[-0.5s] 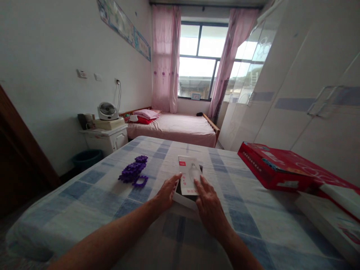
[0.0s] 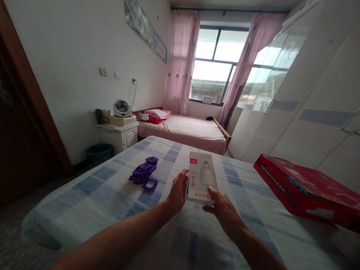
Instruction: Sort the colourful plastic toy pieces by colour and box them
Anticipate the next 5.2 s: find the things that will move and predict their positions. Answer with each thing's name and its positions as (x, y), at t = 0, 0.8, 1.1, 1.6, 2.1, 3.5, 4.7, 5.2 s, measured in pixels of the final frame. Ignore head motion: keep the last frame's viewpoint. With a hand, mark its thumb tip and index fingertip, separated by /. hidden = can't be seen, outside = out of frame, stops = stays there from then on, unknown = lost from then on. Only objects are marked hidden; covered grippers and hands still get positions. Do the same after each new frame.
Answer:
small white cardboard box: (198, 189) (171, 151) stops
white lid with light bulb picture: (201, 176) (174, 143) stops
longer white cardboard box: outside outside outside outside outside (191, 185) hidden (140, 156)
white lid with printed labels: hidden hidden hidden outside outside (199, 180) (221, 192) (218, 193)

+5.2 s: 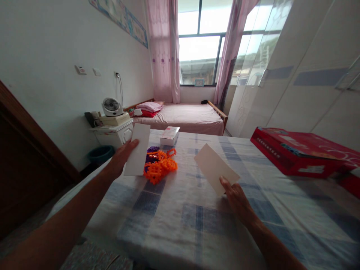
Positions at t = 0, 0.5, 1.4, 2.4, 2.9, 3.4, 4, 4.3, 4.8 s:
longer white cardboard box: (137, 150) (156, 159) (189, 175) (195, 166) (186, 141) stops
white lid with printed labels: (217, 170) (216, 171) (203, 173) (205, 160) (186, 133) stops
red box with white interior: (350, 184) (350, 184) (350, 184) (350, 184) (350, 184) (350, 184) outside outside outside
right hand: (221, 180)/(218, 181) (220, 178)/(213, 184) (214, 191)/(204, 170) (215, 162)/(208, 160) (188, 133)/(188, 136) (204, 151)/(207, 145) outside unknown

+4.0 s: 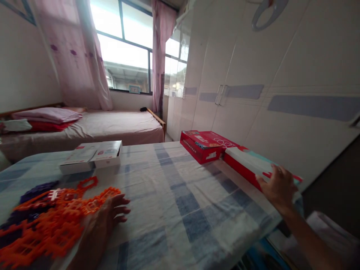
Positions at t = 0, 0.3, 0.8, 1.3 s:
red box with white interior: (250, 174) (254, 175) (259, 177) (264, 187)
white, teal and red patterned lid: (259, 163) (261, 163) (264, 165) (267, 172)

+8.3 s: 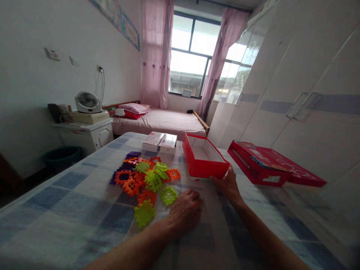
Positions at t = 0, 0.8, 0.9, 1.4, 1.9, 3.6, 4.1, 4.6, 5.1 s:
lime green toy pieces: (155, 180) (155, 180) (154, 178) (155, 170) (153, 175) stops
red shoebox with hinged lid: (258, 164) (258, 164) (258, 164) (258, 164) (258, 164) (257, 169) (265, 200) (252, 191) (233, 176)
teal toy pieces: hidden hidden hidden hidden hidden (254, 164) (252, 192) (237, 188) (216, 183)
left hand: (199, 212)/(201, 209) (188, 197)/(185, 193) (182, 192)/(181, 188) (160, 194)/(164, 193) (193, 196)/(194, 193) (189, 195)/(195, 192) (197, 198)/(204, 191) (230, 211)/(226, 208) (203, 197)/(215, 201)

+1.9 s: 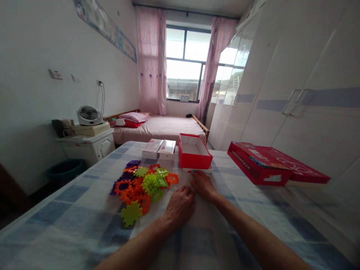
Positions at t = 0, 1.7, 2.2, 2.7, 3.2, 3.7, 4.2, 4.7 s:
red shoebox with hinged lid: (258, 164) (256, 169) (266, 201) (250, 191) (228, 178) (181, 156) (179, 156) (184, 162)
teal toy pieces: hidden (253, 164) (252, 193) (237, 189) (218, 184) (172, 167) (166, 177) (163, 187)
left hand: (193, 201)/(195, 198) (190, 201)/(195, 197) (197, 203)/(204, 196) (228, 215)/(226, 211) (201, 201)/(213, 205) (172, 183)/(179, 181) (175, 181)/(180, 176) (178, 183)/(185, 175)
right hand: (193, 181)/(191, 175) (276, 161)/(275, 161) (339, 205)/(339, 209) unknown

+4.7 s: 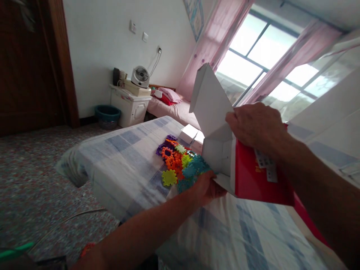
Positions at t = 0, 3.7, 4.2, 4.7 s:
red shoebox with hinged lid: (239, 164) (262, 176) stops
flat crimson lid with white swirls: (309, 221) hidden outside (278, 171)
left hand: (218, 176)/(227, 174) (229, 228)/(235, 224) stops

